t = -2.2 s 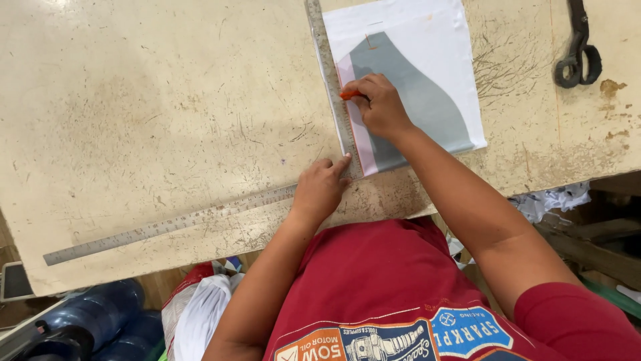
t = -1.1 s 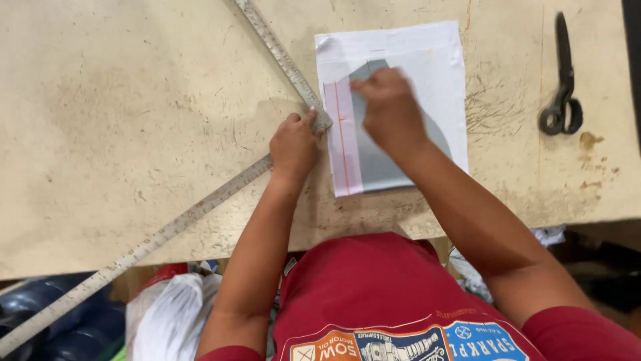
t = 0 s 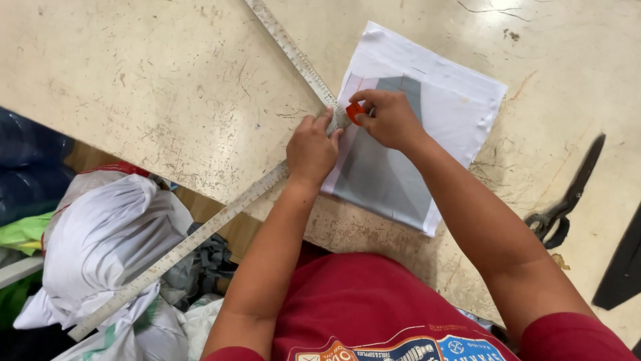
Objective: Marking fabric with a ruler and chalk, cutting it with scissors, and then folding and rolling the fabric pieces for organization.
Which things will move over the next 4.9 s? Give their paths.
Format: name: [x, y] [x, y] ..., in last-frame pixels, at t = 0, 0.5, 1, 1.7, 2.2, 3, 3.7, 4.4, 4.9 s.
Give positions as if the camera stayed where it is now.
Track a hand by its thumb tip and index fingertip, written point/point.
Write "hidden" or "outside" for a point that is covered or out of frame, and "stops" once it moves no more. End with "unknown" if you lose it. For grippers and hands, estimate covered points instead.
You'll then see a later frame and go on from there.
metal L-square ruler: [255, 191] [247, 190] [201, 81] [233, 223] [479, 187] [453, 159] stops
orange tailor's chalk: [355, 111] [367, 19] [323, 244] [433, 277] [499, 297] hidden hidden hidden [436, 106]
left hand: [340, 130]/[331, 112] [335, 131]/[325, 107] [327, 160]/[297, 105] [193, 348]/outside [413, 273]/[412, 264] [433, 140]/[407, 113] [439, 126]/[414, 99] [447, 137]/[416, 99] [442, 138]/[414, 97]
right hand: [357, 116]/[352, 101] [363, 33]/[376, 15] [292, 260]/[302, 237] [369, 309]/[375, 309] [481, 279]/[494, 256] [475, 247]/[477, 226] [471, 238]/[474, 219] [473, 239]/[479, 216] [435, 113]/[442, 88]

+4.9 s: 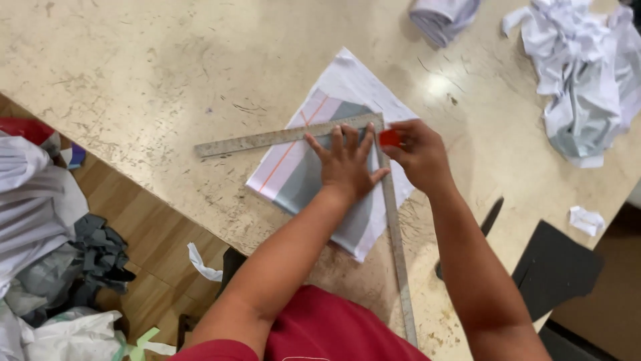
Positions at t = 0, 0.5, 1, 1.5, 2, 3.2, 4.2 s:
metal L-square ruler: [389, 191] [374, 177] [383, 185] [409, 216] [425, 253] [572, 205] [525, 214]
orange tailor's chalk: [389, 138] [308, 111] [378, 221] [428, 299] [405, 299] [474, 248] hidden
left hand: [387, 170]/[370, 127] [384, 164]/[366, 127] [386, 168]/[370, 123] [394, 174]/[373, 123] [389, 198]/[378, 154] [313, 266]/[311, 242] [311, 252]/[309, 234]
right hand: [387, 144]/[396, 123] [315, 113]/[308, 109] [431, 96]/[419, 98] [411, 290]/[422, 294] [391, 296]/[398, 286] [463, 239]/[486, 234] [342, 253]/[356, 245]

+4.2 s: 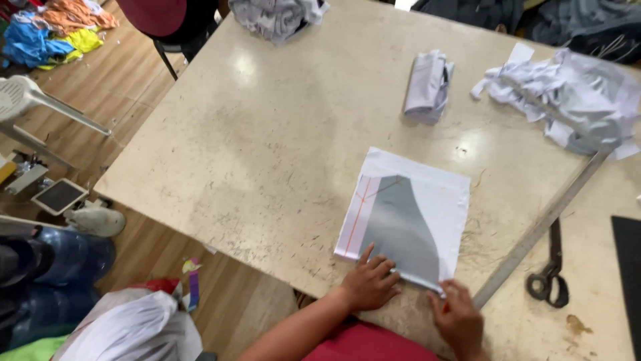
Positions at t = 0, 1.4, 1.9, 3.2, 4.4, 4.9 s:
orange tailor's chalk: hidden [416, 267] [422, 282] [424, 273] [421, 267] [413, 265]
left hand: [401, 292]/[394, 277] [405, 279]/[406, 278] [404, 277]/[403, 275] [418, 274]/[414, 276] [405, 270]/[404, 270] [407, 271]/[405, 271]
right hand: [430, 293]/[439, 282] [418, 271]/[420, 261] [419, 286]/[428, 271] [420, 278]/[430, 264] [421, 272]/[426, 259] [412, 266]/[415, 257]

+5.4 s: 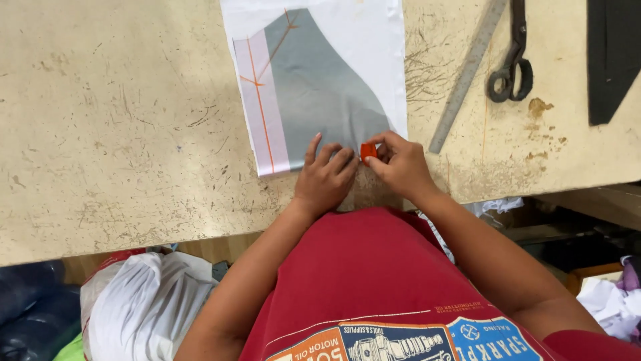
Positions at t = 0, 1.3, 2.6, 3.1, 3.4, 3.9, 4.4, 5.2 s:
orange tailor's chalk: [368, 152] [312, 41] [317, 50] outside [420, 25] [328, 79] [304, 48] outside
left hand: [356, 162]/[354, 160] [357, 163]/[354, 153] [361, 164]/[351, 148] [363, 168]/[351, 148] [365, 167]/[358, 147] stops
right hand: [367, 158]/[369, 142] [310, 48]/[301, 30] [308, 51]/[302, 33] outside [420, 25]/[432, 1] [332, 87]/[324, 72] [300, 52]/[301, 35] [350, 60]/[360, 49]

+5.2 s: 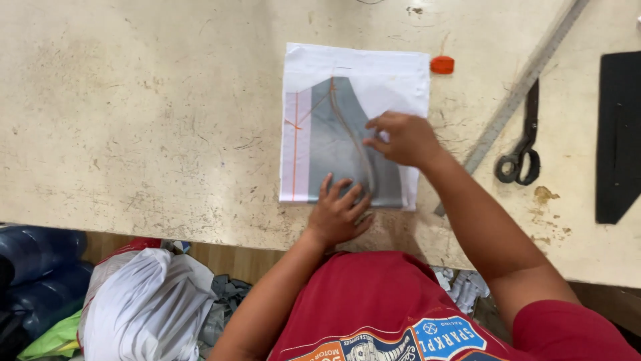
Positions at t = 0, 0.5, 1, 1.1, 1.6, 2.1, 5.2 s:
black tailor's scissors: [527, 142] [528, 145] [522, 187] [509, 219] [391, 298] [377, 270] hidden
left hand: [372, 214]/[369, 196] [374, 216]/[374, 195] [371, 217]/[365, 206] [367, 213]/[364, 201] [345, 217]/[345, 208] [359, 204]/[359, 197] outside
right hand: [375, 124]/[385, 118] [521, 166]/[530, 154] [505, 213]/[519, 208] [482, 238]/[502, 250] [375, 313]/[385, 319] [367, 283]/[371, 293] unknown

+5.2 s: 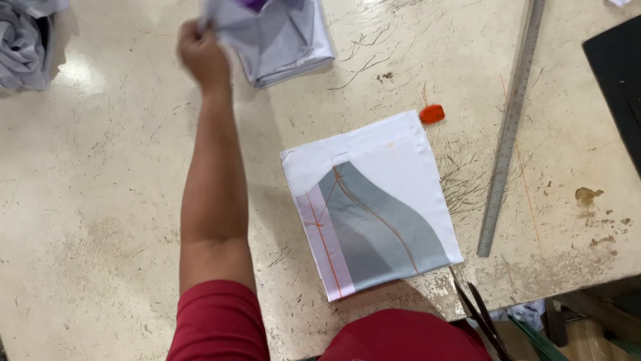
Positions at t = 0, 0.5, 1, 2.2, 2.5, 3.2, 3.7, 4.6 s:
black tailor's scissors: hidden hidden hidden [450, 330] [439, 321] [435, 305] [429, 280] [413, 248]
white fabric bundle with purple and black print: [275, 38] [241, 39] [244, 60] hidden hidden hidden hidden hidden
left hand: [210, 31]/[214, 30] [312, 27]/[303, 0] [196, 109]/[186, 85] [410, 290]/[413, 287] [415, 295]/[417, 292] [417, 300]/[418, 292] [416, 303]/[416, 297] [417, 294]/[414, 290]

